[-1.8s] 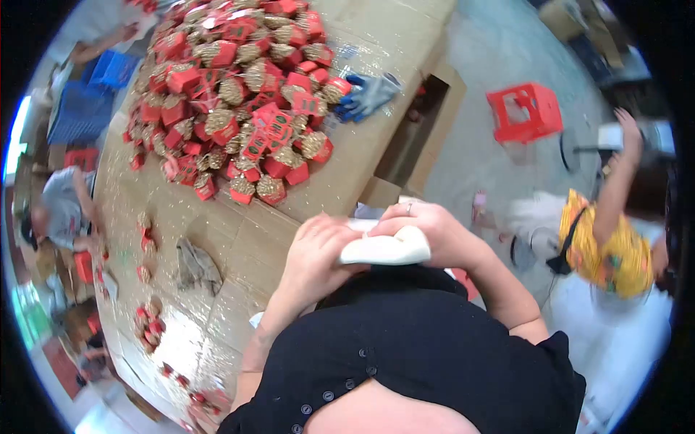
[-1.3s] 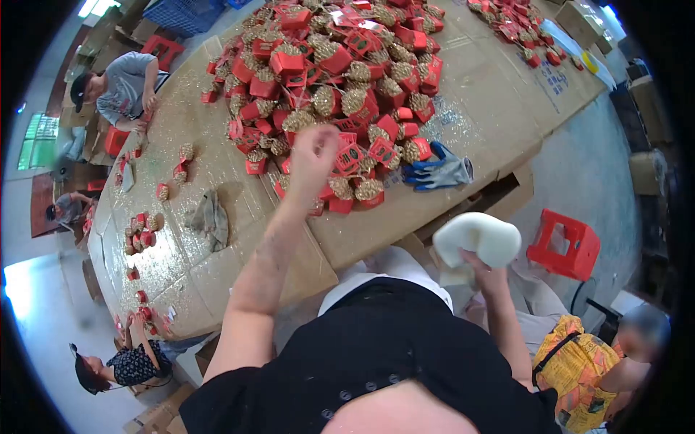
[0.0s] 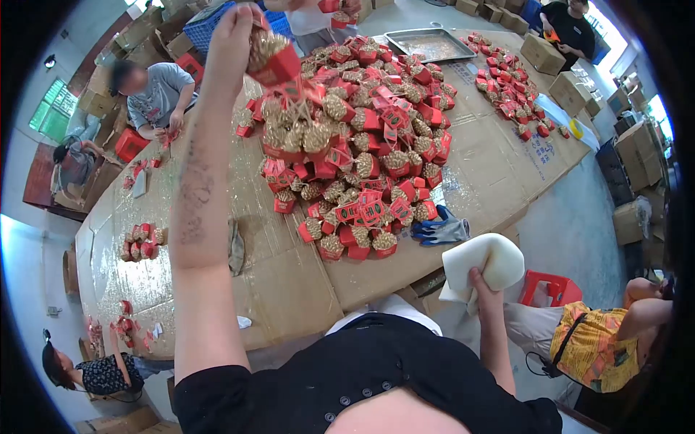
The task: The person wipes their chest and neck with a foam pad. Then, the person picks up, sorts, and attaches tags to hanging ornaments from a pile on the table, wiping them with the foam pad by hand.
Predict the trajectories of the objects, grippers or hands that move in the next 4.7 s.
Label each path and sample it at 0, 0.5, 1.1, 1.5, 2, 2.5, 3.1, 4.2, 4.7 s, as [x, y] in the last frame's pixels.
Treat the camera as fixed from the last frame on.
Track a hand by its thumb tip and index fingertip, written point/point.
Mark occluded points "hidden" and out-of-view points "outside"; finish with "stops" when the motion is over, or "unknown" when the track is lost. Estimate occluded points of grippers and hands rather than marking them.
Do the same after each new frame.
white foam pad: [482, 264] [466, 244] [471, 235] [467, 196] [451, 191] [438, 193] [464, 195] [453, 210] [456, 173]
bunch of tagged red and gold ornaments: [288, 98] [325, 168] [351, 166] [324, 128] [312, 194] [293, 186] [278, 196] [320, 131] [363, 104]
left hand: [246, 6]/[261, 14] [291, 169]/[292, 162] [340, 166]/[334, 166] [289, 72]/[280, 76] [263, 119]/[266, 108] [262, 171]/[281, 148] [231, 147]/[235, 144] [256, 27]/[268, 54] [294, 4]/[297, 40]
right hand: [473, 270]/[483, 255] [460, 252]/[467, 237] [467, 240]/[470, 227] [469, 207]/[470, 199] [454, 201]/[454, 193] [447, 200]/[447, 190] [472, 206]/[475, 199] [470, 223]/[474, 200] [430, 154]/[434, 145]

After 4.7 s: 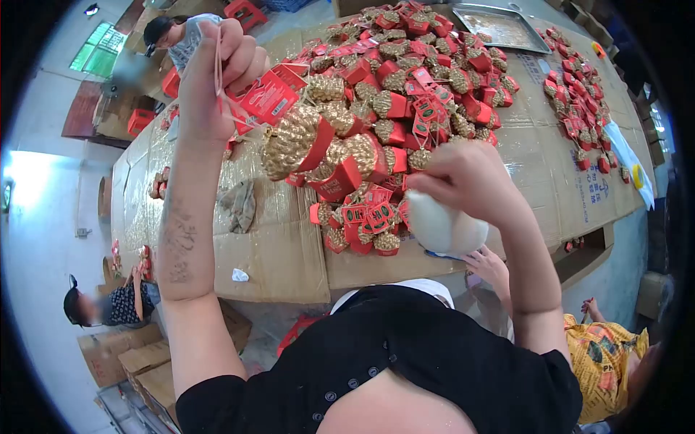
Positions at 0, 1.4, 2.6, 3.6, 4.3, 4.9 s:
white foam pad: [445, 226] [332, 276] [412, 240] [413, 211] [386, 238] [398, 206]
bunch of tagged red and gold ornaments: [309, 136] [261, 204] [332, 199] [342, 174] [317, 171] [296, 176]
left hand: [203, 21]/[220, 62] [128, 162]/[166, 194] [324, 197]/[316, 190] [296, 174]/[295, 172] [282, 151]/[291, 153] [240, 171]/[243, 165]
right hand: [418, 192]/[432, 179] [294, 225]/[294, 218] [387, 190]/[388, 189] [442, 153]/[438, 149] [385, 176]/[382, 169] [418, 139]/[415, 135]

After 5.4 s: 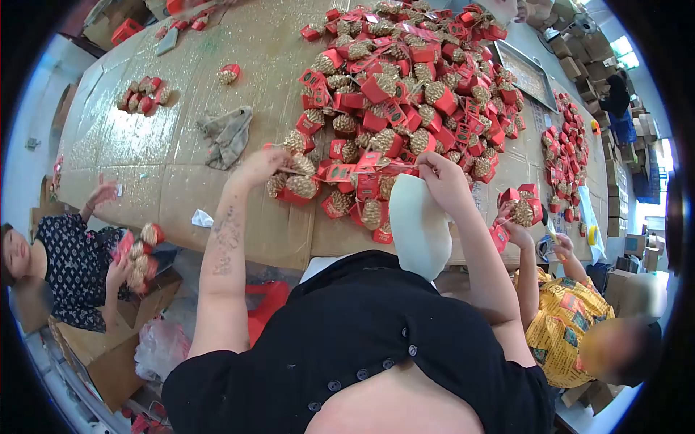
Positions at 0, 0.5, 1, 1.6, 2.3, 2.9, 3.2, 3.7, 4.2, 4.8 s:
white foam pad: [419, 226] [417, 219] [430, 225] [419, 239] [448, 255] [409, 252] [415, 248] [458, 243] [482, 292] [509, 328]
bunch of tagged red and gold ornaments: [347, 177] [381, 176] [394, 177] [382, 188] [386, 192] [378, 181] [383, 177] [445, 91] [452, 104] [474, 112]
left hand: [280, 162]/[282, 159] [373, 163]/[376, 155] [371, 179]/[375, 177] [361, 165]/[372, 167] [357, 163]/[363, 159] [374, 176]/[392, 171] [355, 168]/[372, 161] [399, 91]/[362, 8] [424, 119]/[416, 53] [417, 131]/[381, 59]
right hand: [424, 168]/[422, 164] [425, 161]/[420, 158] [450, 169]/[446, 165] [419, 197]/[414, 194] [435, 220]/[430, 216] [389, 202]/[393, 191] [409, 191]/[410, 199] [524, 102]/[498, 122] [571, 98]/[525, 82] [600, 135]/[547, 112]

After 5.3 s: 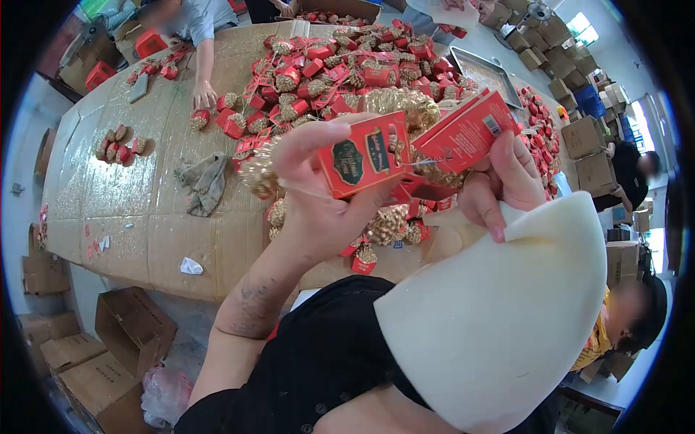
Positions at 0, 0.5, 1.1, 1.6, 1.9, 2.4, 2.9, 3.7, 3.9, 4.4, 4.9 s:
white foam pad: [500, 315] [520, 306] [568, 233] [498, 203] [469, 191] [494, 204] [510, 222] [469, 225] [448, 220] [453, 229] [399, 218]
bunch of tagged red and gold ornaments: [396, 152] [417, 162] [391, 138] [377, 150] [369, 152] [385, 158] [395, 175] [369, 217] [371, 257] [367, 249] hidden
left hand: [396, 180]/[348, 124] [351, 174]/[404, 179] [365, 207]/[391, 157] [350, 217]/[355, 185] [343, 208]/[328, 180] [374, 186]/[352, 132] [353, 197]/[366, 162] [357, 203]/[359, 199] [369, 216]/[369, 215] [374, 226]/[381, 216] [366, 217]/[360, 182]
right hand: [509, 134]/[467, 134] [518, 119]/[482, 124] [480, 83]/[439, 75] [473, 104]/[425, 77] [463, 112]/[409, 79] [470, 107]/[430, 78] [488, 158]/[451, 115] [427, 202]/[407, 182] [422, 206]/[403, 186] [413, 220]/[396, 201] [395, 221]/[378, 203]

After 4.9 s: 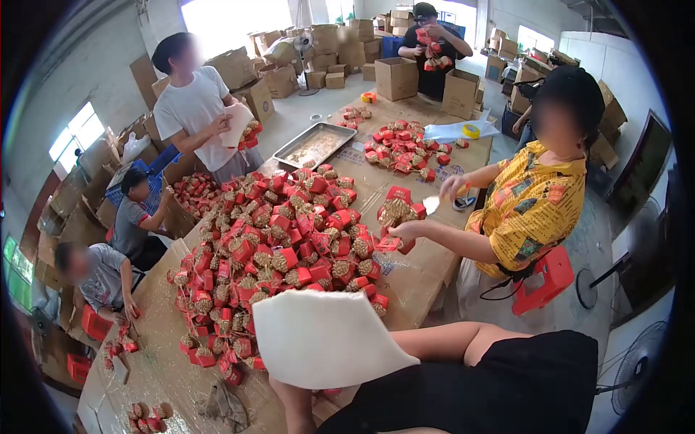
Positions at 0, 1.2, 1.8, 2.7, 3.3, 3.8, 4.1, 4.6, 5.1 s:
white foam pad: [324, 339] [311, 395] [322, 408] [359, 408] [363, 287] [352, 373] [346, 395] [348, 374] [335, 370]
bunch of tagged red and gold ornaments: hidden [305, 346] [293, 357] [304, 308] [320, 327] [237, 341] [216, 341] [253, 323] [292, 302]
left hand: [309, 355]/[285, 340] [312, 379]/[303, 370] [294, 380]/[286, 374] [311, 341]/[302, 335] [290, 341]/[290, 341] [197, 339]/[207, 338] [127, 295]/[140, 301] [215, 285]/[209, 277] [272, 316]/[254, 299]
right hand: [318, 346]/[305, 342] [298, 380]/[284, 342] [304, 391]/[272, 351] [323, 328]/[286, 269] [318, 256]/[295, 195] [296, 279]/[269, 232] [287, 301]/[259, 247] [300, 311]/[272, 289] [310, 301]/[293, 269]

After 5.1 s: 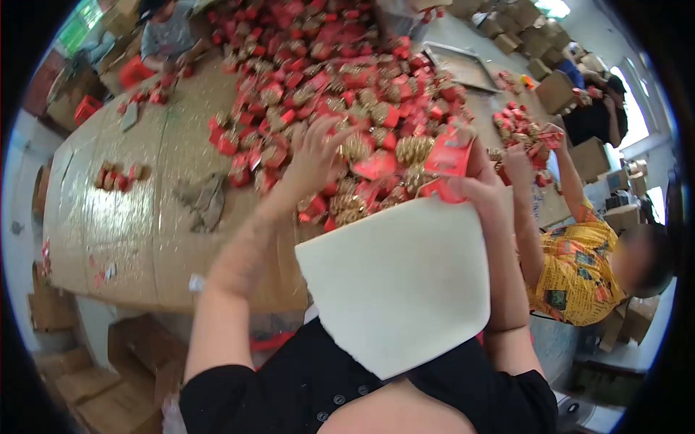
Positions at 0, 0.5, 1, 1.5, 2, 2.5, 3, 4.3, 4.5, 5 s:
white foam pad: [396, 280] [414, 264] [422, 235] [461, 240] [467, 232] [477, 221] [479, 224] [484, 227] [488, 224] [475, 255]
bunch of tagged red and gold ornaments: [396, 168] [445, 180] [356, 189] [410, 197] [426, 204] [451, 191] [454, 193] [448, 193] [442, 192] [432, 187]
left hand: [340, 161]/[344, 131] [316, 175]/[321, 169] [329, 133]/[335, 138] [417, 183]/[415, 177] [411, 190]/[410, 160] [445, 184]/[439, 163] [441, 178]/[442, 174] [456, 181]/[454, 157] [457, 172]/[447, 170] [444, 145]/[440, 164]
right hand: [445, 188]/[456, 142] [485, 195]/[501, 171] [455, 197]/[461, 181] [438, 186]/[441, 157] [448, 172]/[439, 164] [474, 165]/[468, 156] [480, 169]/[475, 158] [483, 168]/[480, 153] [482, 164]/[481, 147] [427, 215]/[439, 174]

